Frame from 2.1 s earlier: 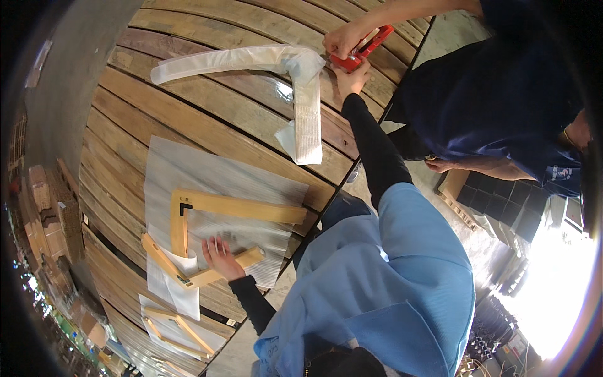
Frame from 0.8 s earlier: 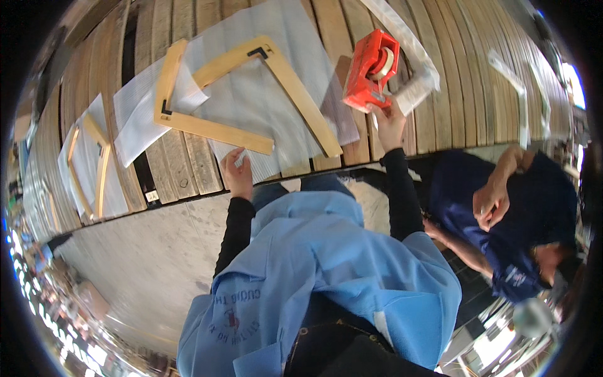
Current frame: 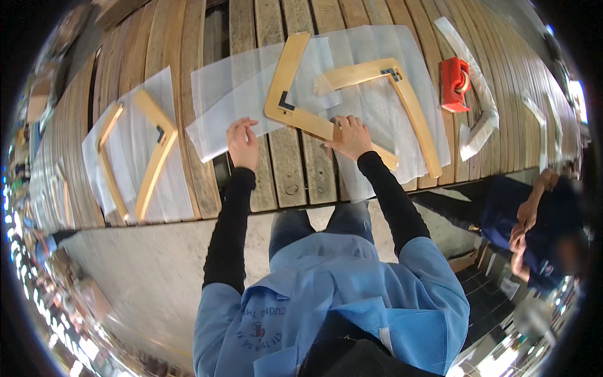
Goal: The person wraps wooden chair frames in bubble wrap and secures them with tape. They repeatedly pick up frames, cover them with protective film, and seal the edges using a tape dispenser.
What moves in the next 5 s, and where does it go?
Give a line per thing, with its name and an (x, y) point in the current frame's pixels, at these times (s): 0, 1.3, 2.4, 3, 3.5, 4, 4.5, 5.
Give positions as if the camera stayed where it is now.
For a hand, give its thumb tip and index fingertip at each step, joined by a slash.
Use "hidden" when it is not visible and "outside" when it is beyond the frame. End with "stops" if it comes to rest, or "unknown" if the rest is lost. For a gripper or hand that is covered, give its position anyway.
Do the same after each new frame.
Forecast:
L-shaped wooden chair frame: (313, 123) outside (313, 25) stops
L-shaped wooden chair frame: (407, 99) (407, 99) (413, 125) (420, 242) (432, 163) (400, 130) (439, 134) (391, 125)
translucent white wrapping sheet: (231, 102) (254, 121) (267, 129) (305, 170) (321, 157) (306, 153) (325, 135) (314, 152)
left hand: (247, 130)/(251, 123) (287, 191)/(280, 184) (301, 163)/(303, 149) (343, 156)/(341, 137) (348, 191)/(321, 154) (347, 193)/(316, 161) (283, 121)/(275, 113) (326, 99)/(326, 89)
right hand: (330, 144)/(339, 121) (299, 4)/(296, 6) (417, 138)/(424, 142) (433, 245)/(420, 246) (420, 154)/(413, 166) (427, 108)/(421, 106) (464, 104)/(450, 103) (402, 90)/(406, 99)

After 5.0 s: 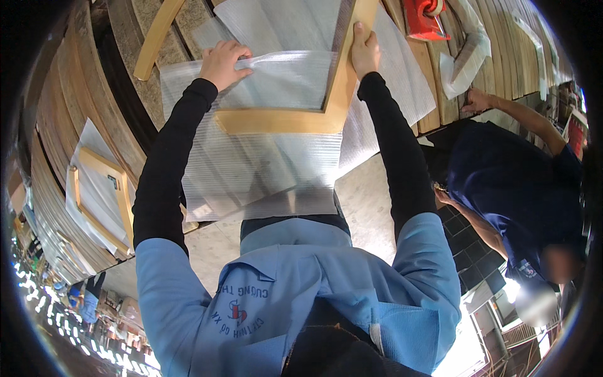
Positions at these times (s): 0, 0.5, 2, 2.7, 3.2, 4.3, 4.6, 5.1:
L-shaped wooden chair frame: (162, 26) (162, 26) (162, 26) (162, 26) (162, 26) (162, 26) (162, 26) (125, 37)
L-shaped wooden chair frame: (346, 74) (342, 67) (319, 94) (324, 99) (294, 91) (274, 84) stops
translucent white wrapping sheet: (259, 137) (256, 147) (269, 183) (261, 191) (250, 188) (247, 185) (246, 184) (247, 199)
translucent white wrapping sheet: (325, 42) (325, 42) (353, 75) (359, 72) (335, 77) (320, 53) (330, 59) (357, 74)
left hand: (251, 71)/(247, 59) (255, 138)/(264, 136) (305, 172)/(309, 144) (306, 189)/(311, 165) (285, 173)/(287, 149) (305, 180)/(298, 149) (304, 178)/(302, 154) (313, 180)/(311, 158)
right hand: (350, 26)/(360, 33) (324, 116)/(317, 107) (349, 81)/(358, 62) (267, 129)/(260, 130) (269, 129)/(258, 129) (328, 57)/(342, 38) (316, 4)/outside (183, 7)/(165, 4)

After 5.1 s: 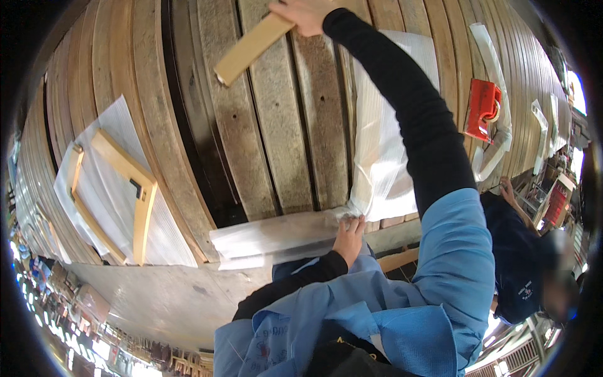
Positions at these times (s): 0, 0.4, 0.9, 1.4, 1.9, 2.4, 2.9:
L-shaped wooden chair frame: (270, 30) (320, 93) (377, 190) (375, 181) (380, 232) (380, 232) (376, 211)
translucent white wrapping sheet: (281, 238) (288, 231) (290, 241) (299, 243) (296, 247) (294, 220) (288, 227)
left hand: (359, 234)/(361, 215) (359, 227)/(363, 207) (362, 228)/(361, 210) (352, 255)/(354, 240) (311, 257)/(323, 252) (314, 186)/(308, 175) (307, 233)/(303, 220)

